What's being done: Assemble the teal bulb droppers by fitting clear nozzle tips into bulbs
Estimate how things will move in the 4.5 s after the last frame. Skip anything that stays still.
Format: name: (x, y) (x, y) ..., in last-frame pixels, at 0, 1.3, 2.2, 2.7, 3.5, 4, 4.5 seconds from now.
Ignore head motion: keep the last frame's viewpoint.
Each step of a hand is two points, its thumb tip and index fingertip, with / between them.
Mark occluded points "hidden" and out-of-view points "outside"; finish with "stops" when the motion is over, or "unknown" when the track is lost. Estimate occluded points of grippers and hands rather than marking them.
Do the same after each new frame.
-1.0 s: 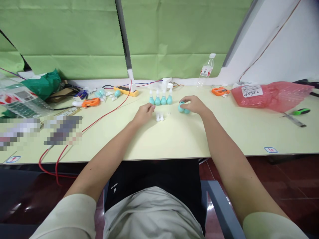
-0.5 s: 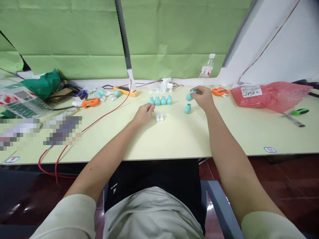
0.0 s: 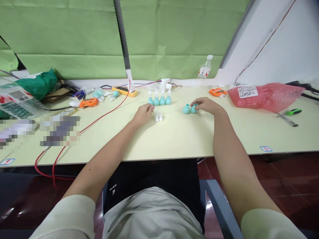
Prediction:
teal rubber bulb: (168, 101) (168, 101) (173, 123) (170, 121) (174, 109) (171, 111) (170, 110)
white conical cap: (169, 93) (169, 93) (161, 110) (160, 111) (169, 109) (161, 108) hidden
left hand: (153, 107)/(154, 112) (150, 103)/(151, 109) (163, 108)/(160, 114) (160, 107)/(156, 115) (153, 102)/(152, 109) (159, 103)/(158, 111) (163, 104)/(162, 112)
right hand: (195, 109)/(191, 107) (169, 92)/(169, 89) (160, 113)/(163, 108) (158, 117)/(162, 120) (163, 109)/(170, 109) (163, 109)/(168, 111) (163, 110)/(168, 111)

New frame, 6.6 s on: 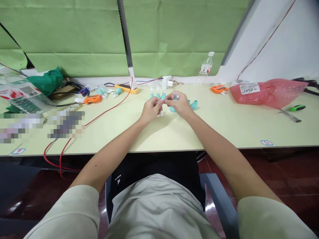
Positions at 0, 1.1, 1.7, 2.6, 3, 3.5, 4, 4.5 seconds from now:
white conical cap: hidden (155, 99) (155, 99) (151, 100) (152, 109) (154, 113) stops
clear nozzle tip: (175, 97) (173, 106) (172, 105) (175, 101) (173, 104) stops
left hand: (165, 100)/(162, 104) (157, 97)/(156, 100) (157, 97)/(156, 100) (152, 104)/(154, 101) (151, 113)/(154, 112) (153, 116)/(156, 116) (153, 117)/(156, 117) (154, 116)/(152, 117)
right hand: (164, 101)/(173, 99) (177, 111)/(173, 110) (175, 110)/(171, 109) (174, 105)/(173, 104) (172, 108)/(171, 107) (171, 109)/(171, 109) stops

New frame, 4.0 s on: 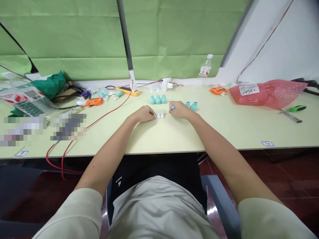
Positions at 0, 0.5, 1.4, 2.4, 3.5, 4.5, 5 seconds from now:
teal rubber bulb: (173, 108) (173, 107) (170, 113) (170, 114) (172, 113) stops
clear nozzle tip: (172, 107) (171, 105) (164, 107) (164, 107) (165, 108) (167, 106) (168, 108)
left hand: (154, 119)/(156, 118) (154, 118)/(153, 119) (161, 106)/(165, 100) (162, 108)/(162, 106) (163, 110)/(160, 106) (163, 107)/(164, 109) (164, 110)/(164, 111)
right hand: (171, 112)/(171, 111) (170, 112)/(170, 109) (163, 109)/(162, 111) (164, 113)/(164, 113) (165, 114)/(163, 112) (166, 114)/(163, 108) (166, 113)/(168, 112)

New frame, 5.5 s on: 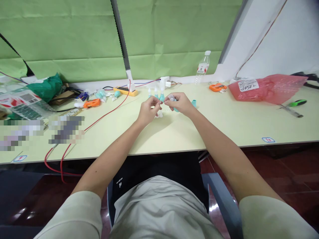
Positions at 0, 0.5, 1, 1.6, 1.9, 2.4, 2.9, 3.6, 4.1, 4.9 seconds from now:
teal rubber bulb: (175, 107) (172, 104) (172, 103) (175, 101) hidden hidden hidden hidden hidden (166, 108)
clear nozzle tip: (171, 99) (168, 102) (168, 102) (171, 100) (173, 107) (174, 108) (174, 107) (173, 107) (171, 105) (160, 105)
left hand: (161, 104)/(159, 105) (164, 105)/(163, 105) (164, 105)/(163, 105) (156, 103)/(159, 102) (141, 100)/(144, 98) (141, 100)/(143, 98) (141, 101)/(144, 99) (142, 101)/(144, 99) (149, 101)/(151, 100) (162, 101)/(159, 104)
right hand: (163, 103)/(166, 104) (163, 105)/(165, 106) (164, 105)/(165, 105) (169, 104)/(169, 104) (174, 112)/(176, 112) (174, 114)/(176, 112) (174, 112)/(176, 112) (174, 112)/(175, 112) (170, 111)/(172, 108) (161, 113)/(165, 114)

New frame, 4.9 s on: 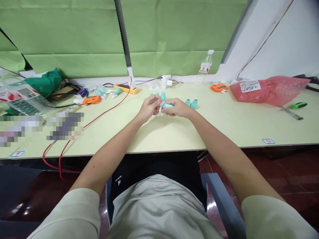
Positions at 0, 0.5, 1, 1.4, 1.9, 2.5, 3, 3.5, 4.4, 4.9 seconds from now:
teal rubber bulb: (168, 106) (168, 106) (173, 103) (174, 103) (174, 103) (176, 102) (205, 90) (202, 104) (200, 105) (199, 106)
clear nozzle tip: (161, 104) (161, 104) (149, 100) (152, 109) (153, 111) hidden hidden hidden hidden hidden
left hand: (165, 99)/(160, 102) (164, 99)/(163, 103) (150, 100)/(150, 101) (151, 107)/(154, 110) (154, 108)/(152, 113) (153, 107)/(154, 112) (148, 101)/(151, 107) stops
right hand: (162, 111)/(166, 112) (161, 111)/(165, 113) (166, 97)/(169, 102) (165, 97)/(169, 103) (166, 97)/(170, 103) (168, 95)/(171, 101) (207, 83)/(204, 86) (200, 100)/(199, 101) unknown

